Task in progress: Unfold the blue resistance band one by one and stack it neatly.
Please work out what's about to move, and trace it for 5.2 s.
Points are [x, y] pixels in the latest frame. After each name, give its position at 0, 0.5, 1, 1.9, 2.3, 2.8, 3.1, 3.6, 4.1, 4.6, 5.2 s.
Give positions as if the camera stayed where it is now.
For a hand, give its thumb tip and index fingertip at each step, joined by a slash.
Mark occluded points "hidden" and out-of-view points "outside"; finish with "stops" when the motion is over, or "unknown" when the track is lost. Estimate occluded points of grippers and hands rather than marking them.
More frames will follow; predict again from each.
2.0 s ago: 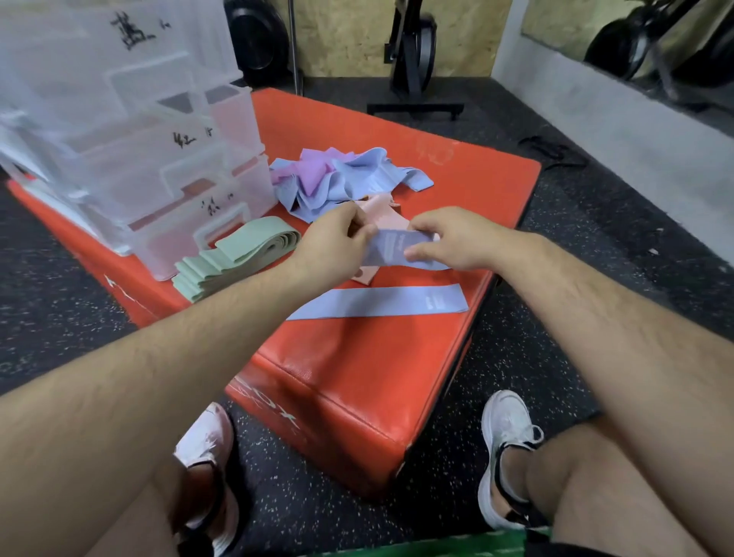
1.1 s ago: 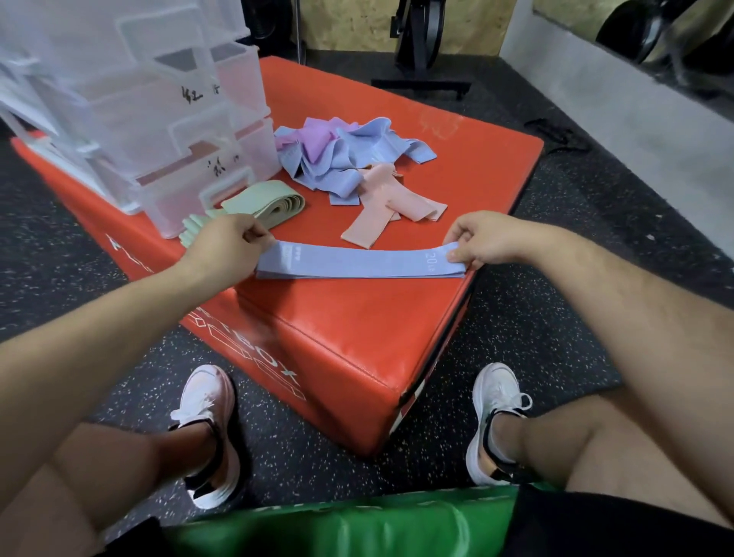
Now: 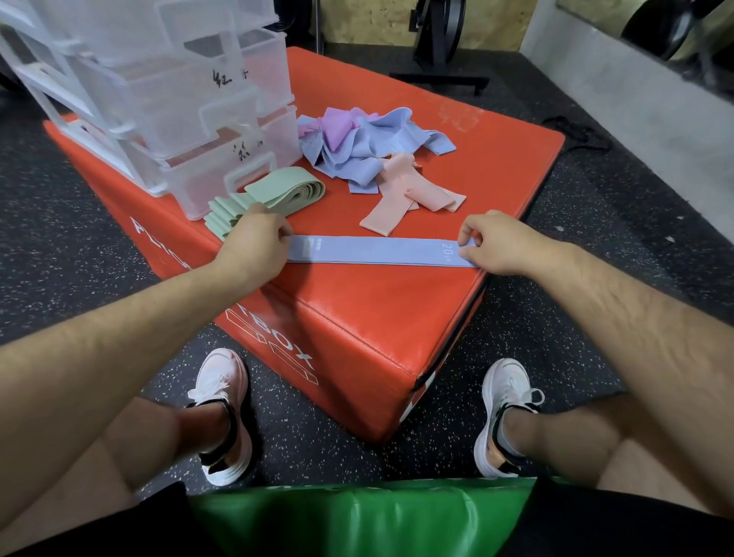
blue resistance band: hidden hidden [369, 159] [379, 95] [404, 75] [410, 108] [397, 121] [393, 167] [400, 173] [389, 147] [384, 215]
left hand: [280, 235]/[286, 234] [326, 223]/[314, 221] [361, 177]/[368, 183] [357, 120]/[360, 99] [377, 54]/[380, 72] [412, 81]/[408, 92] [398, 65]/[398, 75] [403, 104]/[402, 95] [408, 112]/[404, 107] [342, 72]/[336, 84] [300, 185]/[291, 189]
right hand: [461, 253]/[462, 247] [432, 222]/[436, 223] [381, 189]/[368, 184] [412, 119]/[400, 75] [449, 88]/[426, 45] [424, 145]/[435, 102] [417, 149]/[413, 151] [423, 123]/[413, 111] [409, 124]/[412, 140] [407, 181]/[412, 176] [483, 228]/[478, 227]

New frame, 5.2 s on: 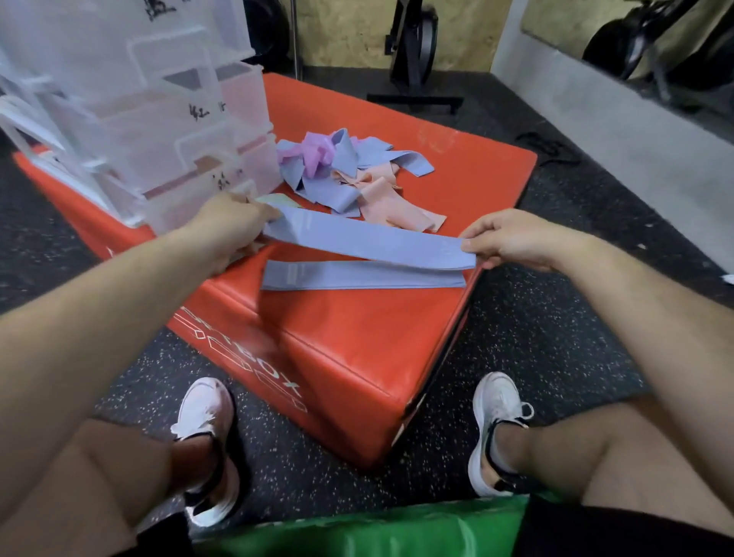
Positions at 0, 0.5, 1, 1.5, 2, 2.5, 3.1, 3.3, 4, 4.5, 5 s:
blue resistance band: [367, 240] [362, 265] [360, 274] [365, 275] [357, 263] stops
blue resistance band: [330, 193] [330, 193] [330, 193] [330, 193] [330, 193] [345, 184] [396, 178] [394, 171] [382, 185] [393, 188] [382, 203]
left hand: [282, 213]/[272, 217] [270, 255]/[269, 262] [274, 260]/[258, 257] [307, 281]/[303, 267] [340, 239]/[342, 227] [358, 207]/[359, 204] [382, 156]/[400, 132] [386, 154]/[395, 123] [375, 154]/[381, 138] [376, 151]/[373, 135] [367, 146]/[358, 136]
right hand: [465, 249]/[460, 248] [457, 256]/[455, 250] [449, 264]/[448, 258] [442, 279]/[443, 269] [405, 226]/[400, 226] [374, 207]/[362, 206] [408, 147]/[403, 145] [417, 141]/[413, 154] [425, 161]/[409, 133] [411, 168]/[410, 136] [390, 160]/[398, 132]

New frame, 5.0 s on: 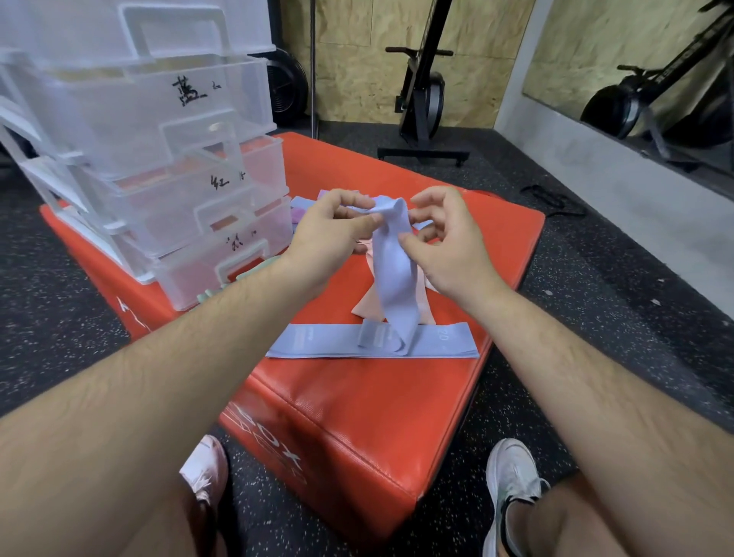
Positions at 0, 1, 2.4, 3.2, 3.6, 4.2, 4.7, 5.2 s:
blue resistance band: [395, 273] [352, 305] [375, 335] [380, 338] [364, 342] stops
blue resistance band: hidden hidden hidden hidden hidden hidden [342, 238] [353, 219]
left hand: [380, 220]/[372, 209] [314, 268]/[319, 259] [282, 321]/[287, 319] [303, 322]/[296, 320] [320, 254]/[328, 240] [334, 253]/[335, 252] [330, 242]/[336, 238] [337, 230]/[346, 201]
right hand: [403, 234]/[412, 208] [316, 287]/[330, 284] [460, 334]/[459, 326] [444, 327]/[452, 327] [366, 258]/[359, 262] [356, 264]/[345, 239] [346, 261]/[349, 236] [368, 227]/[357, 220]

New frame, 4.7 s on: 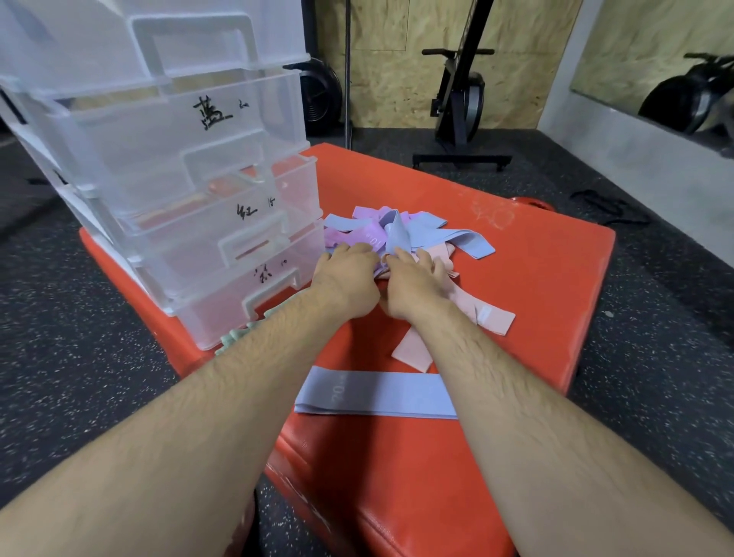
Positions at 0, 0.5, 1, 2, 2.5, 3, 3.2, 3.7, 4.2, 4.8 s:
blue resistance band: [380, 266] [393, 249] [452, 223] [441, 335] [429, 378] [419, 396] [419, 395] [410, 395] stops
left hand: [367, 273]/[374, 267] [376, 261]/[386, 227] [454, 227]/[443, 231] [372, 290]/[359, 293] [323, 356]/[307, 364] [325, 379]/[308, 367] [320, 382]/[315, 370] [348, 344]/[333, 345] [346, 285]/[348, 285] [342, 275]/[349, 274]
right hand: [385, 292]/[387, 262] [411, 258]/[399, 249] [463, 239]/[460, 223] [471, 379]/[464, 355] [536, 385]/[532, 368] [523, 403]/[530, 392] [521, 402]/[528, 400] [461, 358]/[468, 365] [379, 303]/[364, 295] [378, 281]/[374, 292]

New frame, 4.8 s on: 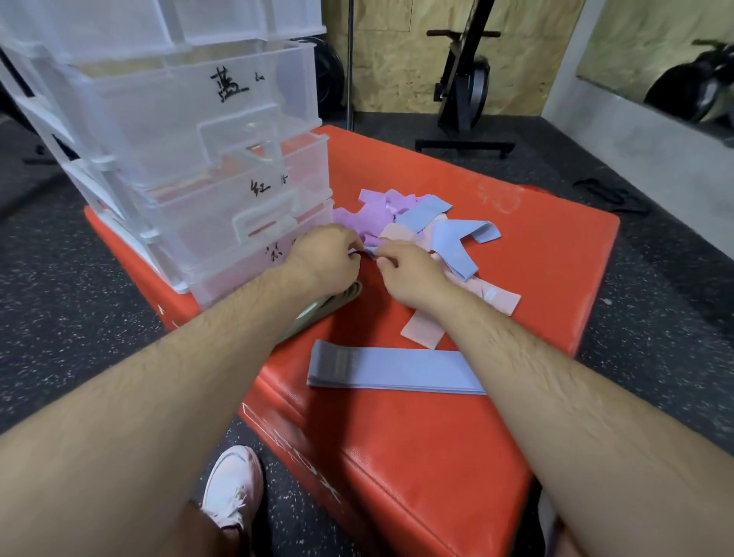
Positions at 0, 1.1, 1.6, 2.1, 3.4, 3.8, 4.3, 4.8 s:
blue resistance band: [415, 217] [444, 254] [416, 289] [381, 283] [472, 352] [485, 358] [488, 357] [448, 342]
left hand: [352, 254]/[358, 254] [465, 183]/[438, 224] [424, 285]/[429, 276] [357, 272]/[359, 268] [339, 341]/[340, 329] [406, 312]/[396, 301] [442, 319]/[441, 293] [340, 306]/[360, 300]
right hand: [386, 261]/[381, 273] [469, 254]/[480, 251] [430, 298]/[428, 290] [421, 304]/[431, 299] [569, 352]/[566, 329] [571, 358]/[558, 337] [579, 350]/[563, 336] [570, 350]/[554, 337]

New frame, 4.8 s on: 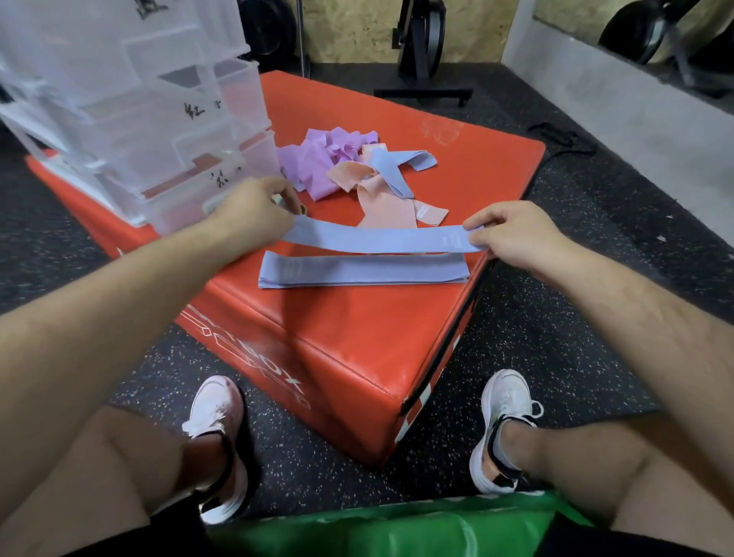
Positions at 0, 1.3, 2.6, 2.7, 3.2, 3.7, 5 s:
blue resistance band: [376, 239] [365, 265] [365, 265] [365, 265] [365, 265] [365, 265] hidden
blue resistance band: [389, 164] [389, 164] [380, 158] [380, 160] [370, 188] [359, 189] [364, 265]
left hand: [279, 212]/[298, 208] [316, 229]/[318, 224] [400, 166]/[384, 154] [385, 156]/[379, 150] [355, 163]/[349, 168] [294, 163]/[284, 165] [274, 259]/[262, 259]
right hand: [475, 238]/[463, 229] [435, 225]/[429, 226] [398, 172]/[379, 150] [396, 167]/[376, 146] [367, 176]/[379, 183] [427, 208]/[433, 208] [455, 255]/[452, 255]

